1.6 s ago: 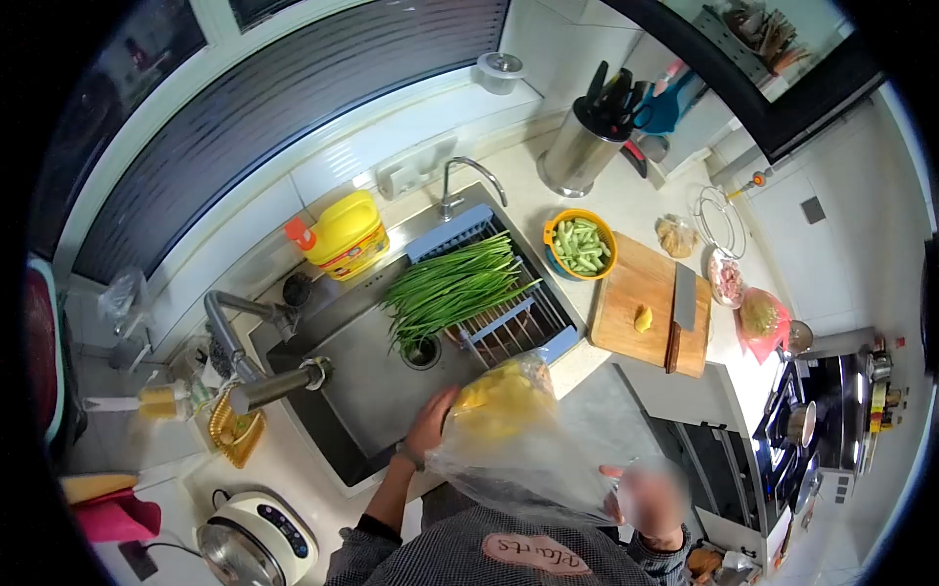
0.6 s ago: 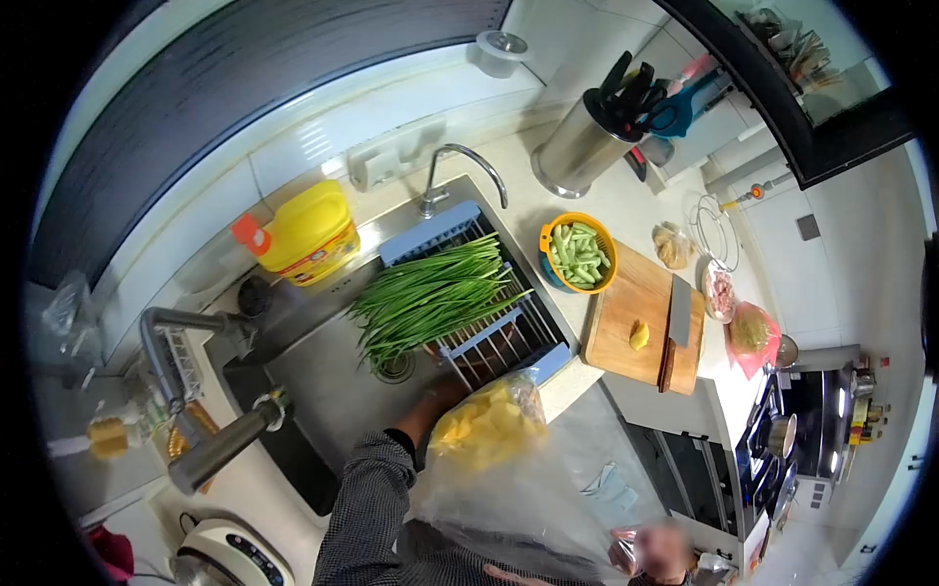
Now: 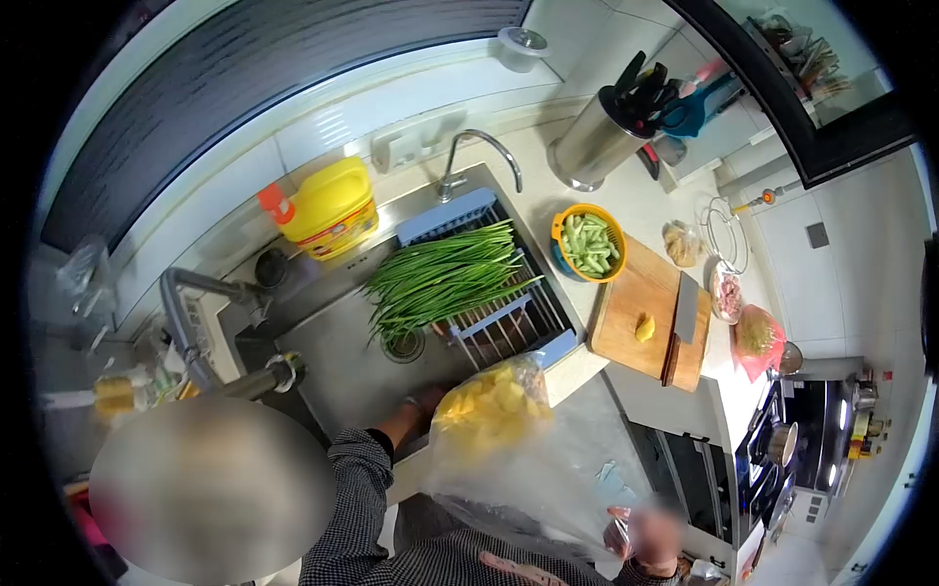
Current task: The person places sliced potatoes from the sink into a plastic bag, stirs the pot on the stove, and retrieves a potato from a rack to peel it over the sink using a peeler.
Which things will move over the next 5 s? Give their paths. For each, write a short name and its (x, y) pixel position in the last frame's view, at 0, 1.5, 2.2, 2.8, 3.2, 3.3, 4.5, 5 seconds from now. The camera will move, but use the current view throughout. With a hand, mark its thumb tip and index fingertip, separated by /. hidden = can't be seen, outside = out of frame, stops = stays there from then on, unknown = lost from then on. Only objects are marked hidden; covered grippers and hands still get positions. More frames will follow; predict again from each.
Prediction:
clear plastic bag of potato slices: (502, 447) (499, 417) (481, 414) (554, 394) (614, 167) (603, 132) (526, 156) (526, 156)
left hand: (455, 401)/(460, 398) (476, 450)/(484, 433) (410, 467)/(406, 451) (525, 515)/(534, 491) (383, 515)/(382, 501) (371, 521)/(371, 506) (515, 526)/(517, 510) (535, 542)/(523, 529)
right hand: (621, 524)/(612, 513) (621, 483)/(579, 465) (621, 482)/(587, 460) (723, 378)/(697, 384) (802, 84)/(782, 75) (767, 60)/(745, 51) (516, 576)/(504, 569) outside

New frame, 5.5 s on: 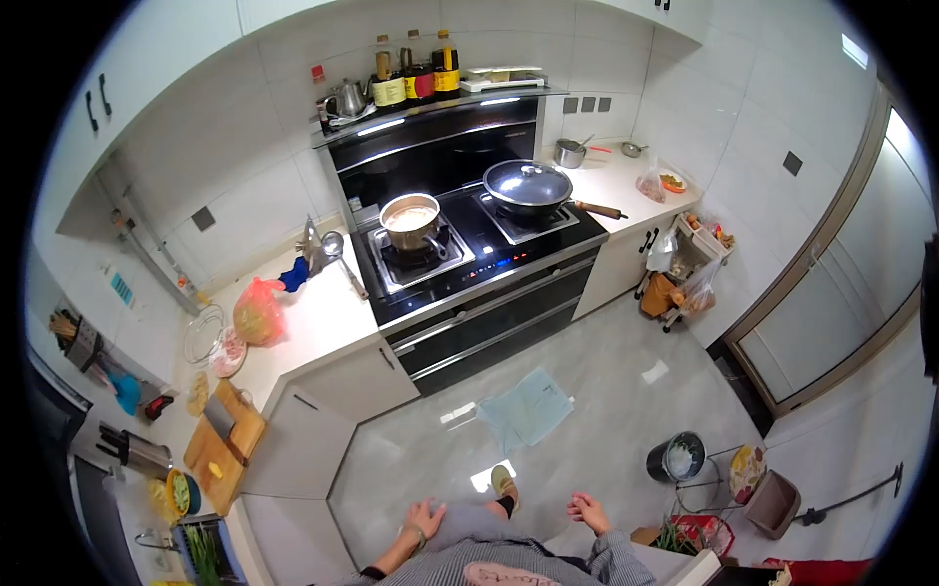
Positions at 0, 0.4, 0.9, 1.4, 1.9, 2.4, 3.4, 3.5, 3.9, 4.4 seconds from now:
left hand: (442, 509)/(432, 507) (518, 455)/(525, 463) (479, 433)/(478, 439) (500, 441)/(499, 446) (516, 458)/(517, 461) (519, 460)/(519, 462) (518, 458)/(518, 460) stops
right hand: (575, 500)/(571, 497) (588, 449)/(586, 455) (485, 328)/(484, 336) (473, 311)/(467, 318) (467, 308)/(460, 313) stops

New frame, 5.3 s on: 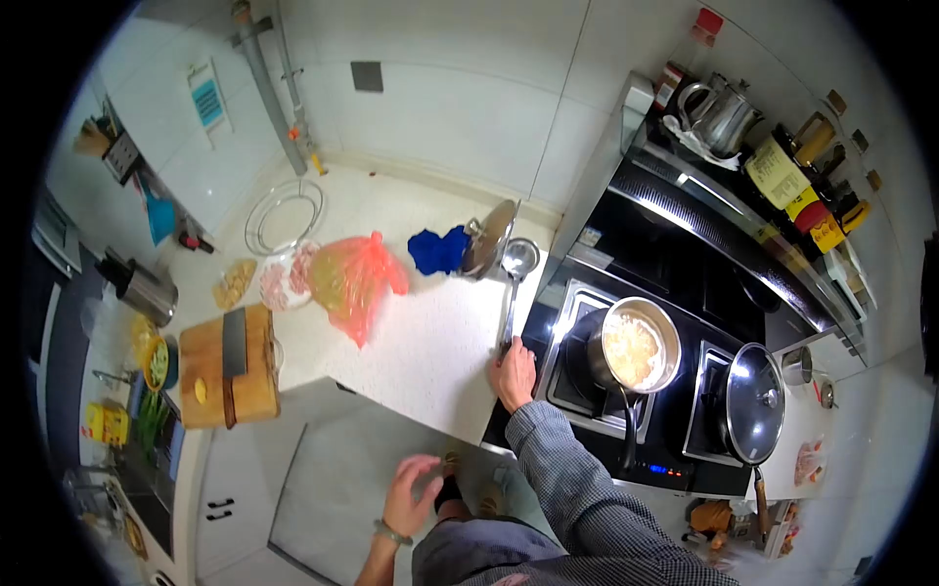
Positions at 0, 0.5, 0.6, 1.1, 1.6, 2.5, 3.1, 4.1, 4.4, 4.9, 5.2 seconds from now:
steel ladle: (512, 300) (574, 305) (611, 316) (666, 362) (679, 380) (672, 375) (659, 381) (686, 400) (685, 399) (588, 314) (528, 292)
small glass pot lid: (490, 239) (486, 239) (482, 243) (425, 238) (411, 342) (385, 356) (398, 364) (405, 374) (401, 375) (381, 363) (374, 367)
left hand: (441, 482)/(436, 465) (484, 221)/(468, 216) (478, 223)/(466, 225) (412, 243)/(426, 236) (400, 352)/(428, 323) (384, 370)/(401, 339) (393, 382)/(415, 345) (393, 390)/(419, 359) (387, 385)/(413, 356) (364, 367)/(389, 344) (351, 366)/(381, 345)
right hand: (501, 360)/(517, 337) (585, 389)/(577, 372) (628, 408)/(624, 387) (687, 414)/(697, 395) (702, 420)/(706, 414) (687, 419)/(695, 408) (698, 419)/(688, 429) (702, 461)/(713, 445) (695, 464)/(705, 447) (614, 378)/(602, 383) (530, 326)/(524, 336)

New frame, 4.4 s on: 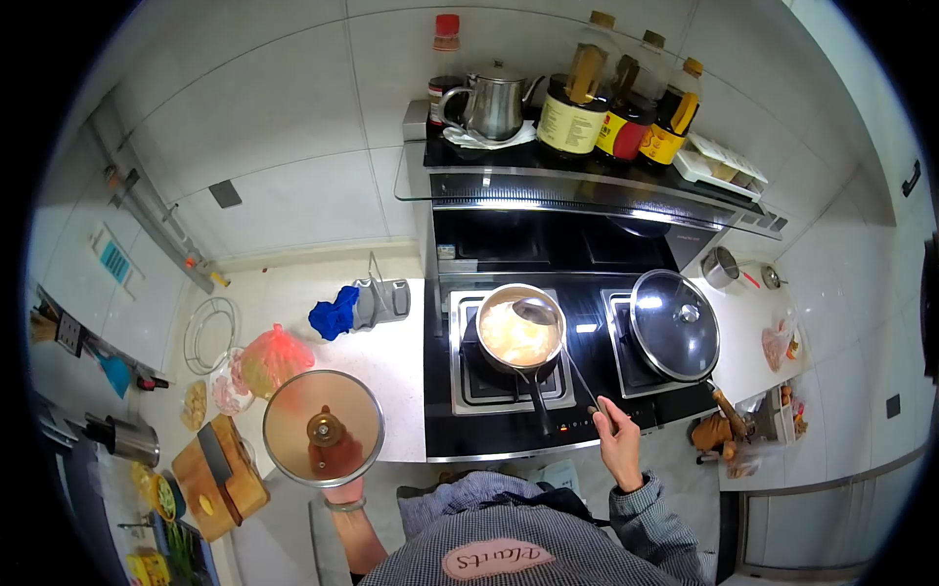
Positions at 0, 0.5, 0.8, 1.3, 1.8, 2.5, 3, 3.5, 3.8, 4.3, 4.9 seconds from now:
steel ladle: (569, 357) (447, 324) (408, 322) (389, 334) (389, 342) (389, 342) hidden hidden hidden hidden hidden
small glass pot lid: (324, 428) (310, 425) (309, 430) (346, 383) (537, 344) (521, 345) stops
left hand: (311, 439)/(323, 411) (294, 432)/(307, 409) (287, 434)/(304, 411) (329, 382)/(341, 365) (540, 353)/(536, 333) (659, 453)/(661, 442) (679, 525)/(672, 523) (683, 518)/(679, 515) (718, 491)/(717, 487) (727, 447)/(729, 441) (716, 434)/(718, 430)
right hand: (597, 412)/(602, 393) (477, 369)/(471, 377) (413, 351)/(412, 361) (383, 394)/(387, 393) (562, 501)/(553, 489) (688, 560)/(679, 555) (748, 505)/(741, 503) (749, 464)/(745, 463) (738, 442)/(743, 437) (715, 444)/(718, 440) (714, 440)/(721, 438)

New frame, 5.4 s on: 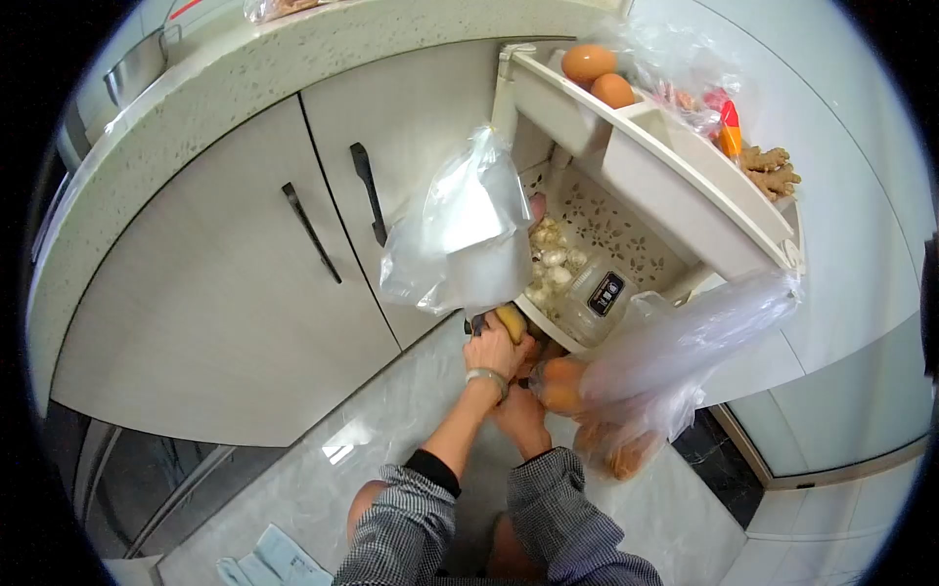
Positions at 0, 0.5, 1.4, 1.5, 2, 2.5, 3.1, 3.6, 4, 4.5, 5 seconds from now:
large whole potato: (502, 322) (500, 322) (503, 322) (500, 323) (445, 380) (288, 503) hidden hidden hidden hidden hidden
orange bag with dark handles: (524, 362) (515, 364) (519, 363) (513, 364) (500, 332) (493, 353) (493, 353) hidden hidden hidden hidden
left hand: (529, 339)/(482, 315) (508, 332)/(487, 324) (533, 327)/(494, 331) (519, 327)/(489, 334) (409, 392)/(430, 382) (238, 530)/(299, 507) unknown
right hand: (483, 396)/(500, 395) (486, 401)/(494, 397) (468, 400)/(484, 388) (466, 403)/(481, 393) (470, 365)/(492, 338) (466, 432)/(496, 394) outside unknown

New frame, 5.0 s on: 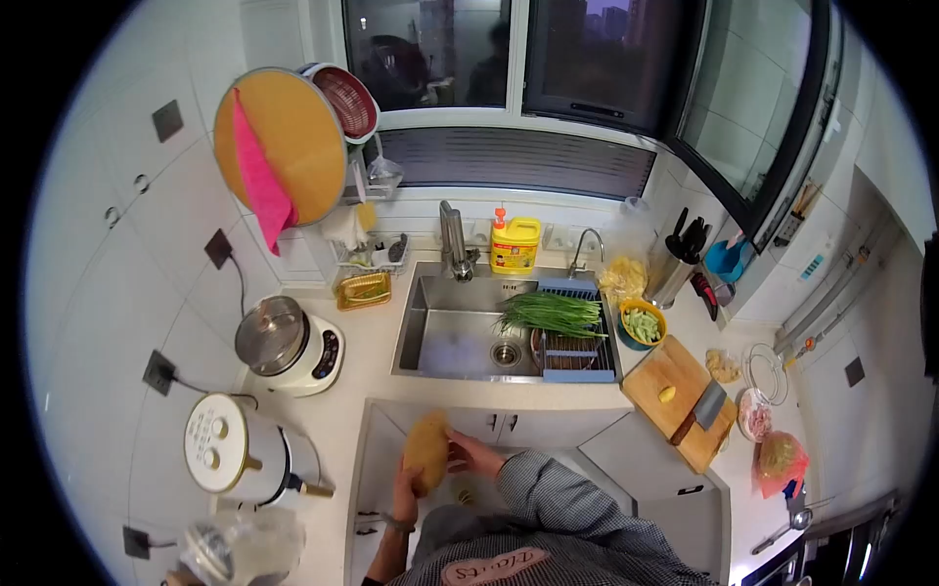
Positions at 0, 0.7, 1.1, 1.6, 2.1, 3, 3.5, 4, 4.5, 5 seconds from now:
large whole potato: (425, 451) (477, 342) (466, 328) (463, 315) (469, 319) (456, 333) (473, 328) (466, 336) (451, 327) (480, 324)
left hand: (411, 466)/(415, 452) (466, 285)/(454, 261) (455, 295)/(449, 270) (459, 281)/(462, 258) (459, 288)/(465, 272) (451, 317)/(454, 325) (480, 307)/(478, 312) (453, 326)/(456, 329) (442, 310)/(438, 313) (492, 311)/(477, 299)
right hand: (444, 437)/(435, 445) (478, 332)/(480, 343) (466, 317)/(472, 327) (462, 308)/(468, 311) (463, 309)/(472, 316) (464, 319)/(465, 319) (476, 317)/(473, 328) (479, 325)/(477, 340) (462, 327)/(464, 321) (498, 335)/(481, 343)

